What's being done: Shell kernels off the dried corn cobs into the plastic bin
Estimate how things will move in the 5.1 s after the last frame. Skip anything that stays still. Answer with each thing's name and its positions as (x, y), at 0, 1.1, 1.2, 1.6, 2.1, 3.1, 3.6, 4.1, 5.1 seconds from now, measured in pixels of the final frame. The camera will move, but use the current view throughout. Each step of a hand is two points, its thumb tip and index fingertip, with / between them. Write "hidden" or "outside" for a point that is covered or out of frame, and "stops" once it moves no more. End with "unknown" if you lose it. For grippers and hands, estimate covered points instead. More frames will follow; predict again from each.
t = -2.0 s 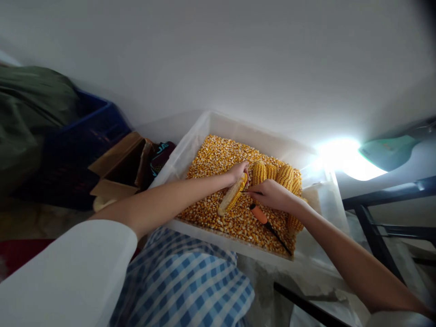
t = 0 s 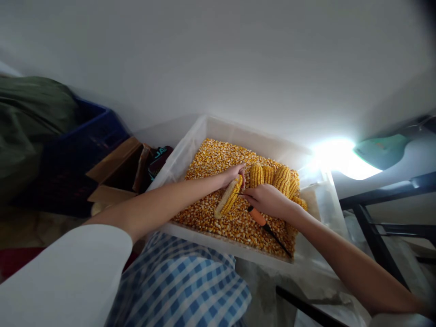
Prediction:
small thin metal pick: (242, 194) (241, 194) (241, 194) (239, 195) (241, 194) (242, 195) (243, 192) (247, 191) (248, 186)
right hand: (246, 197)/(249, 199) (246, 198)/(251, 201) (245, 198)/(250, 201) (244, 199)/(250, 205) (245, 198)/(248, 201) (243, 199)/(248, 203) (244, 197)/(251, 202) (250, 195)/(259, 202) (249, 189)/(255, 197)

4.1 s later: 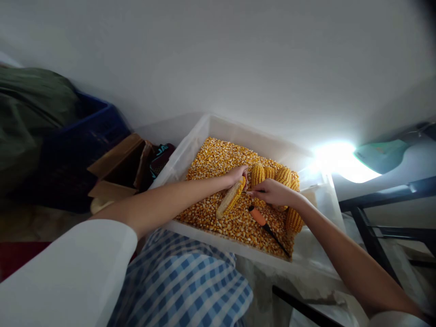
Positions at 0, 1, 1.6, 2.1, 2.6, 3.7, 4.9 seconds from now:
right hand: (252, 194)/(261, 202) (251, 189)/(257, 196) (248, 195)/(255, 201) (246, 198)/(252, 204) (253, 185)/(258, 193) (250, 190)/(255, 196) (246, 201)/(253, 207)

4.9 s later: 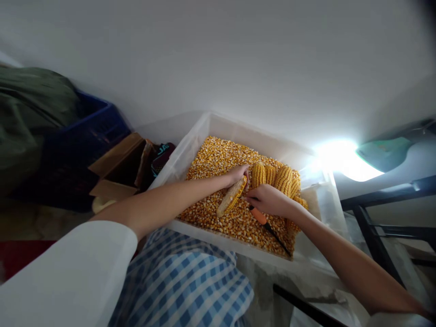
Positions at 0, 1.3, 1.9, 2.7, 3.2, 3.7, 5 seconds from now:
small thin metal pick: (245, 196) (243, 197) (241, 200) (248, 193) (246, 194) (239, 205) (243, 196)
right hand: (246, 200)/(253, 206) (244, 200)/(251, 204) (242, 202)/(250, 205) (251, 197)/(258, 202) (250, 198)/(255, 202) (243, 208)/(245, 209) (246, 199)/(249, 200)

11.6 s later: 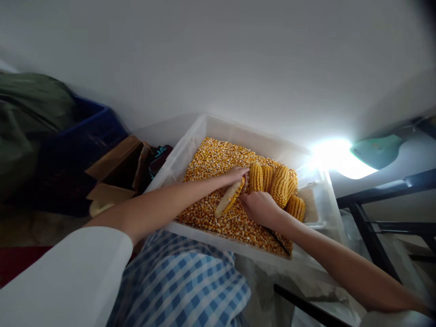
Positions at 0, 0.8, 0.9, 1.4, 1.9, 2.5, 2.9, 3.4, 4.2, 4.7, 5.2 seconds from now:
small thin metal pick: (240, 197) (239, 196) (239, 195) (238, 193) (238, 189) (241, 186) (239, 186) (243, 185) (242, 184) stops
right hand: (244, 203)/(247, 205) (244, 199)/(246, 201) (243, 198)/(244, 202) (241, 197)/(245, 198) (238, 192)/(245, 193) (241, 191)/(245, 191) (239, 190)/(245, 190) (243, 189)/(248, 191) (241, 189)/(246, 190) stops

